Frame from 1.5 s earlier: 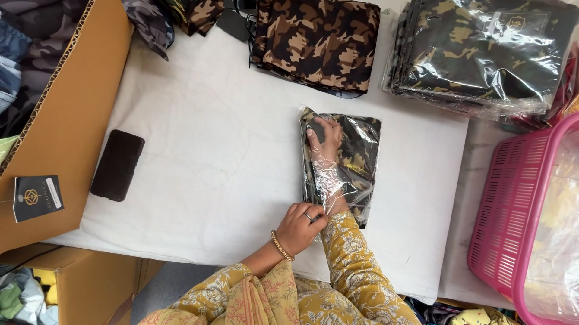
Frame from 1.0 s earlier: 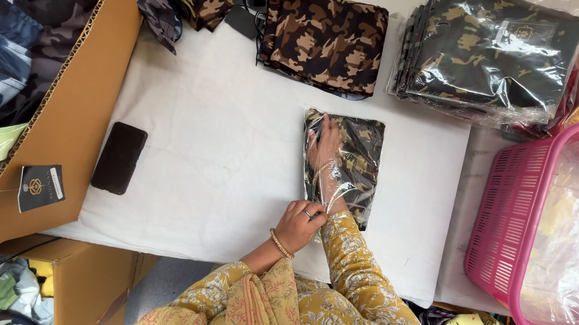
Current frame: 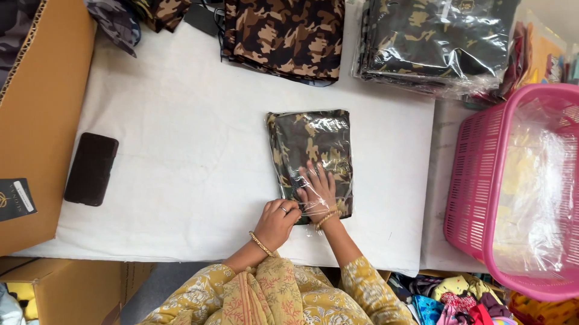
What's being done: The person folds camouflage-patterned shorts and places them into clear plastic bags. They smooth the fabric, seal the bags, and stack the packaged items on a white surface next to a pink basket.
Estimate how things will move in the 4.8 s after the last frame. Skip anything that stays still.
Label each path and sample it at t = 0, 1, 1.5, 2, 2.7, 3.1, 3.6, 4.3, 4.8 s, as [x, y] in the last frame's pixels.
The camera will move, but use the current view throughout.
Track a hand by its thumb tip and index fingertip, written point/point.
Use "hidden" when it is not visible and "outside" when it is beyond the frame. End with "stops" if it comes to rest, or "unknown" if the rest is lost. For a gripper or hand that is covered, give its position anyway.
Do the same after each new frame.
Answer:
green camouflage shorts in a clear bag: [311, 162] [301, 144] [289, 154] [291, 147] [291, 153] [290, 151] [289, 148] [294, 141] [314, 172]
left hand: [298, 218]/[299, 214] [317, 179]/[311, 165] [239, 214]/[239, 193] [256, 196]/[260, 192] [249, 214]/[254, 212] [251, 207]/[254, 203] [253, 192]/[250, 192] [293, 182]/[297, 176] [265, 162]/[267, 159]
right hand: [300, 190]/[301, 168] [318, 198]/[325, 172] [327, 229]/[323, 209] [319, 205]/[320, 203] [306, 221]/[305, 211] [320, 213]/[317, 207] [313, 191]/[315, 191] [343, 170]/[336, 170] [355, 184]/[353, 173]

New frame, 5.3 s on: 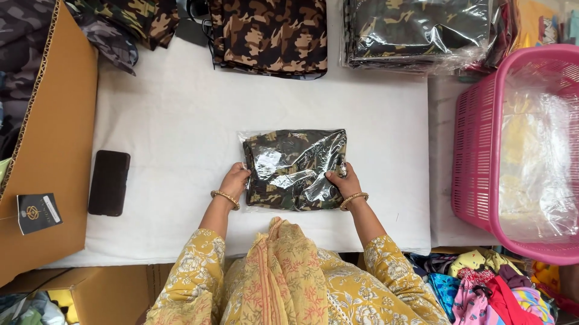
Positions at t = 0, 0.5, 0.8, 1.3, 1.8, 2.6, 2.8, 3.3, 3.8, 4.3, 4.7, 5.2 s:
green camouflage shorts in a clear bag: [294, 170] [292, 166] [292, 162] [292, 156] [289, 154] [297, 163] [294, 163] [294, 165] [286, 154] [285, 28] [287, 19] [279, 25]
brown camouflage shorts: [269, 36] [269, 36] [269, 36] [269, 36] [272, 30] [320, 102] [370, 107] [399, 108] stops
blue camouflage shorts: hidden hidden hidden hidden hidden [339, 140] [394, 143] [430, 158] [430, 158] hidden hidden hidden
left hand: [249, 172]/[250, 168] [247, 163]/[235, 149] [283, 168]/[275, 141] [283, 167]/[274, 139] [284, 160]/[275, 133] [284, 163]/[276, 136] [282, 164]/[274, 137] [251, 160]/[239, 146] [258, 156]/[250, 146] [258, 26]/[249, 20] [263, 16]/[253, 9] [261, 15]/outside
right hand: [327, 173]/[333, 165] [325, 167]/[353, 148] [306, 164]/[313, 141] [308, 155]/[315, 137] [305, 39]/[326, 43] [350, 126]/[355, 121] [407, 125]/[413, 118] [359, 171]/[362, 161] [316, 158]/[318, 151] [319, 42]/[341, 28] [307, 44]/[318, 28] [298, 40]/[304, 21]

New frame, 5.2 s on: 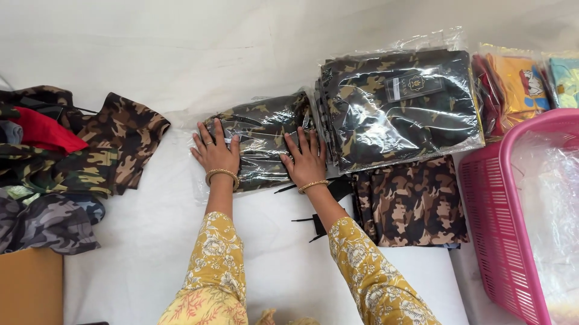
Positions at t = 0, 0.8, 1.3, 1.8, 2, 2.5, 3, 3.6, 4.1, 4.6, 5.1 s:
green camouflage shorts in a clear bag: [259, 142] [267, 132] [260, 136] stops
brown camouflage shorts: [410, 203] [410, 203] [410, 203] [410, 203] [410, 203] [410, 203] [410, 203] [410, 203] [410, 203] [412, 192] [413, 188]
left hand: [237, 137]/[216, 119] [264, 176]/[255, 150] [272, 321]/[265, 296] outside/[261, 324] outside outside/[263, 323] outside/[283, 303] [262, 322]/[262, 307] [267, 302]/[277, 283] outside/[294, 307] outside/[285, 309]
right hand: [283, 155]/[286, 133] [336, 244]/[339, 225] [376, 281]/[378, 261] [530, 256]/[556, 241] [520, 277]/[519, 257] [532, 252]/[518, 248] [397, 294]/[395, 294] outside/[320, 307] outside [377, 218]/[383, 207] [360, 213]/[385, 185]

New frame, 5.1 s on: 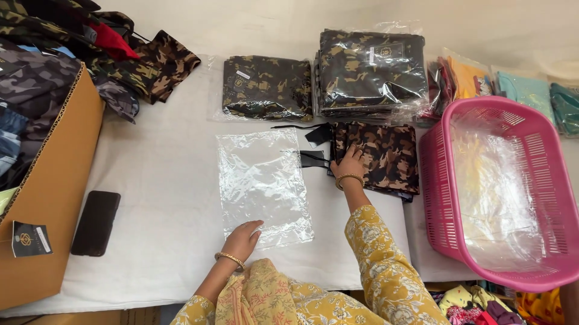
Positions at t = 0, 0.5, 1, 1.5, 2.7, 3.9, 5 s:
brown camouflage shorts: [376, 157] [379, 160] [301, 195] [275, 208] [283, 205] [244, 208] [263, 195]
clear plastic bag: [264, 188] [252, 193] stops
left hand: [259, 232]/[262, 221] [276, 214]/[277, 204] [254, 200]/[280, 204] [257, 210]/[257, 203] [204, 216]/[201, 207] [203, 213]/[193, 208] [259, 235]/[245, 219]
right hand: [332, 162]/[354, 143] [370, 161]/[367, 157] [278, 217]/[278, 211] [302, 205]/[301, 200] [310, 204]/[314, 196] [281, 209]/[290, 198] [276, 212]/[286, 192]

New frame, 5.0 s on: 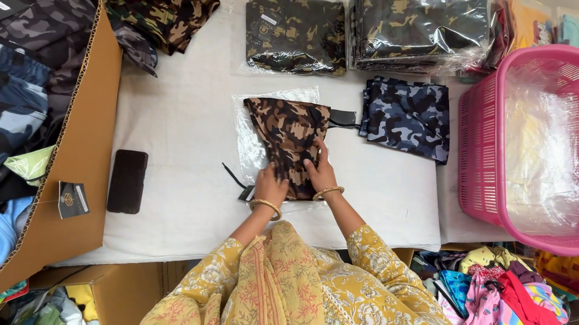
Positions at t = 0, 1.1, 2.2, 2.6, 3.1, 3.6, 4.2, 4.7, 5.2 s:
brown camouflage shorts: [289, 144] [309, 202] [317, 150] [312, 142] [301, 147] [300, 147] [303, 148] [300, 147] [299, 145]
clear plastic bag: [258, 144] [287, 128] [316, 121] [306, 123] [297, 130] [296, 132] [298, 134] [297, 134] [293, 133]
left hand: [287, 183]/[273, 167] [283, 161]/[287, 156] [321, 176]/[331, 169] [329, 181]/[336, 175] [290, 181]/[276, 161] [280, 188]/[275, 181] [276, 193]/[280, 189] [282, 193]/[280, 189] [278, 197]/[280, 191]
right hand: [305, 160]/[316, 141] [337, 220]/[333, 213] [322, 171]/[322, 164] [312, 169]/[316, 158] [329, 160]/[323, 135] [314, 173]/[317, 163] [308, 199]/[306, 178] [307, 199]/[303, 178] [308, 189]/[295, 177]

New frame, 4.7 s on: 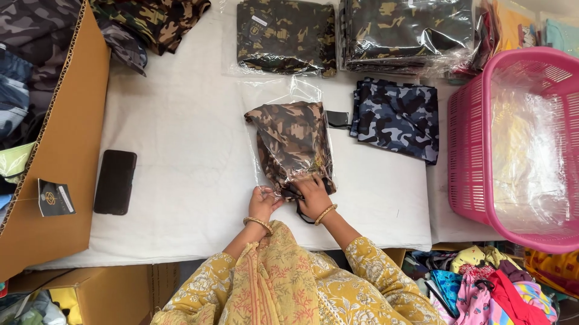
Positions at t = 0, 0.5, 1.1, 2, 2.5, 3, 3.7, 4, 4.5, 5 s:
brown camouflage shorts: [291, 148] [290, 146] [283, 134] [281, 131] [287, 125] [278, 125] [274, 119] [271, 114] [271, 122] [276, 124]
clear plastic bag: [288, 135] [284, 134] [281, 134] [277, 131] [285, 122] [275, 120] [271, 116] [272, 118] [268, 121] [275, 124]
left hand: [273, 195]/[271, 190] [269, 198]/[271, 192] [275, 202]/[275, 196] [274, 203]/[281, 204] [289, 180]/[273, 170] [288, 183]/[271, 168] [241, 151]/[242, 148] [217, 104]/[226, 105] [220, 100]/[224, 107] [234, 105]/[227, 111]
right hand: [298, 201]/[294, 180] [299, 190]/[286, 178] [295, 186]/[282, 166] [253, 157]/[242, 142] [273, 116]/[272, 99] [249, 98]/[243, 95] [250, 108]/[235, 95] [239, 110]/[228, 92] [231, 102]/[222, 86] [268, 160]/[256, 145]

